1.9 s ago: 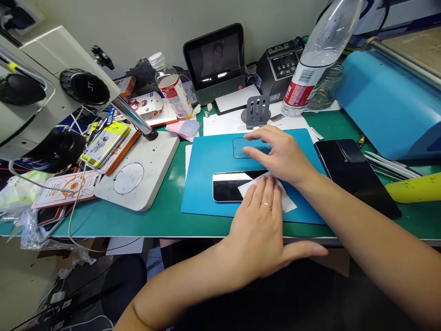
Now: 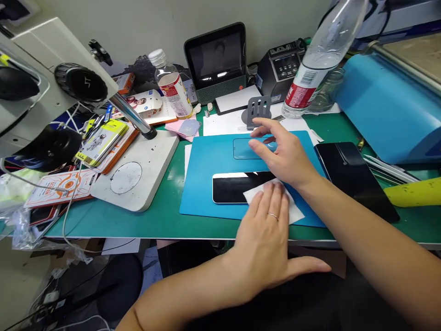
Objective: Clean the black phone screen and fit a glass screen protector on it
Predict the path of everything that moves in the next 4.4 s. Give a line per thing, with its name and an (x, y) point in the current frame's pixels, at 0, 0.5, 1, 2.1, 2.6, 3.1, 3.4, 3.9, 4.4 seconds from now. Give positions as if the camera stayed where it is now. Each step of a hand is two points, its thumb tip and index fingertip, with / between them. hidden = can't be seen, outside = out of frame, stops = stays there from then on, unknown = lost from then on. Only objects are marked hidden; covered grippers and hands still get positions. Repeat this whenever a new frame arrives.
white cleaning wipe: (274, 200) (229, 200) (251, 203) (267, 192) (252, 183) (224, 180) (222, 185) (212, 182) (215, 150)
left hand: (331, 268)/(283, 191) (270, 249)/(238, 193) (292, 256)/(261, 196) (324, 248)/(276, 184) (302, 228)/(258, 176) (240, 198)/(218, 168) (218, 186)/(220, 181) (205, 164)/(210, 161) (217, 145)/(217, 145)
right hand: (250, 142)/(249, 122) (251, 139)/(252, 118) (256, 135)/(251, 119) (264, 131)/(250, 121) (262, 130)/(249, 121) (261, 131)/(248, 123) (251, 137)/(245, 122) (256, 157)/(248, 132) (255, 152)/(248, 141)

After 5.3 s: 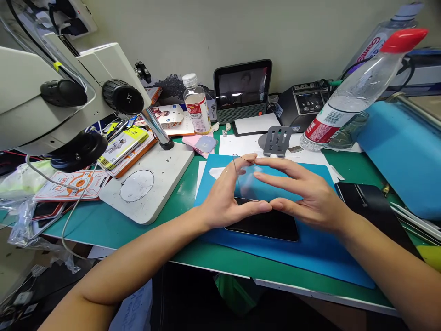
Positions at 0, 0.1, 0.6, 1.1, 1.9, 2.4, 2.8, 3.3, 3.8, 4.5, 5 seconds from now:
glass screen protector: (254, 177) (252, 177) (255, 178) (256, 187) (262, 219) (263, 219) (262, 219) stops
left hand: (270, 202)/(259, 154) (268, 200)/(255, 153) (257, 199)/(251, 159) (257, 206)/(253, 165) (236, 232)/(243, 188) (233, 236)/(237, 193) (230, 230)/(235, 191) (229, 230)/(235, 195) stops
right hand: (269, 201)/(251, 173) (277, 203)/(261, 162) (265, 216)/(256, 190) (264, 204)/(254, 172) (284, 237)/(270, 197) (286, 236)/(268, 199) (283, 237)/(265, 198) (282, 238)/(264, 200) stops

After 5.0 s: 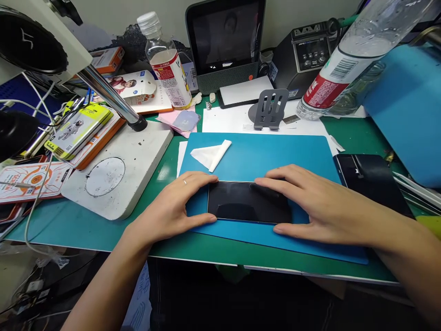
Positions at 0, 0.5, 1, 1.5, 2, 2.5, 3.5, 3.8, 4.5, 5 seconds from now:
white cleaning wipe: (212, 155) (212, 155) (216, 154) (235, 171) (229, 195) (230, 194) (248, 202) (249, 201) (251, 197) (214, 200)
left hand: (216, 214)/(220, 180) (205, 180)/(209, 159) (207, 156)/(206, 159) (231, 166)/(229, 175) (233, 230)/(238, 195) (257, 273)/(256, 200) (280, 279)/(268, 206) (302, 276)/(271, 200) (312, 276)/(277, 196) (234, 248)/(225, 203)
right hand: (274, 223)/(253, 182) (284, 194)/(266, 159) (261, 148)/(253, 135) (252, 174)/(246, 172) (270, 142)/(261, 141) (269, 145)/(259, 144) (269, 146)/(259, 146) (268, 145)/(259, 144) (256, 183)/(242, 174) (255, 174)/(242, 168)

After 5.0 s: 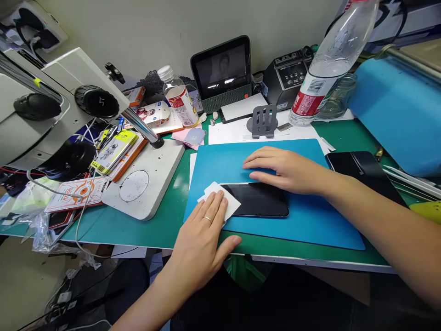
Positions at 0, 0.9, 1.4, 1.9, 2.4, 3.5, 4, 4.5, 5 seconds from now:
white cleaning wipe: (220, 200) (230, 193) (232, 190) (230, 191) (232, 191) (229, 200) (235, 205) (244, 204) (252, 194)
left hand: (239, 239)/(230, 202) (259, 237)/(242, 193) (255, 231)/(244, 192) (252, 232)/(238, 192) (262, 245)/(243, 193) (258, 247)/(241, 199) (261, 258)/(251, 207) (272, 257)/(259, 205) (283, 252)/(267, 198)

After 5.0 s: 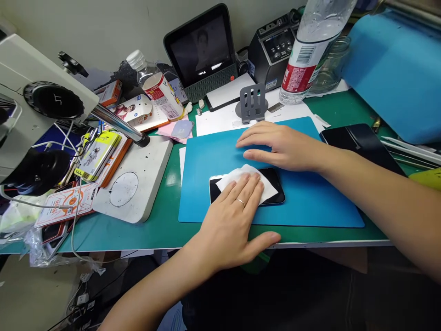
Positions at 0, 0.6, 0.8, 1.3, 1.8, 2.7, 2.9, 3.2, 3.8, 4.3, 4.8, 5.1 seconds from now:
white cleaning wipe: (247, 182) (254, 184) (232, 198) (234, 196) (264, 190) (248, 182) (226, 191) (241, 180) (240, 178) (248, 175) (234, 185) (250, 173)
left hand: (281, 238)/(262, 185) (289, 241)/(269, 185) (257, 249)/(249, 196) (248, 244)/(251, 199) (279, 243)/(280, 198) (271, 227)/(262, 185) (241, 228)/(240, 190) (264, 219)/(256, 179) (254, 202)/(254, 174) (252, 200)/(254, 176) (241, 207)/(248, 183) (265, 199)/(261, 171)

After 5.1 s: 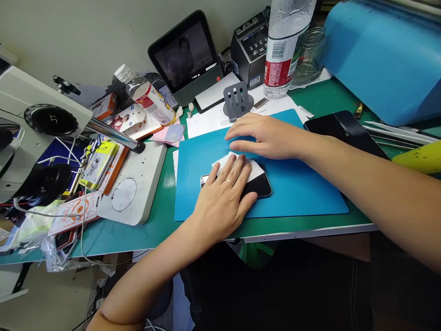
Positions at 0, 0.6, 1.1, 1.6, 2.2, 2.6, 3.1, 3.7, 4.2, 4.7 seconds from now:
white cleaning wipe: (237, 169) (224, 184) (249, 177) (203, 182) (241, 181) (197, 192) (186, 179) (198, 156) stops
glass screen protector: (240, 185) (240, 185) (240, 185) (240, 185) (240, 185) (240, 185) (231, 186) (237, 154) (232, 158) (213, 170)
black-screen phone with silver edges: (240, 185) (240, 185) (240, 185) (240, 185) (240, 185) (240, 185) (231, 186) (236, 154) (231, 159) (211, 172)
left hand: (252, 193)/(249, 166) (231, 211)/(232, 185) (273, 211)/(262, 176) (216, 210)/(212, 181) (283, 228)/(252, 179) (202, 207)/(208, 199) (182, 177)/(184, 180) (212, 169)/(206, 138) (225, 185)/(206, 133) (210, 202)/(192, 134)
right hand: (230, 147)/(223, 146) (229, 148)/(223, 146) (230, 146)/(224, 143) (229, 149)/(224, 144) (227, 151)/(223, 147) (225, 162)/(220, 157) (224, 198)/(200, 179) (230, 167)/(204, 139) (229, 173)/(194, 136) (225, 202)/(188, 149)

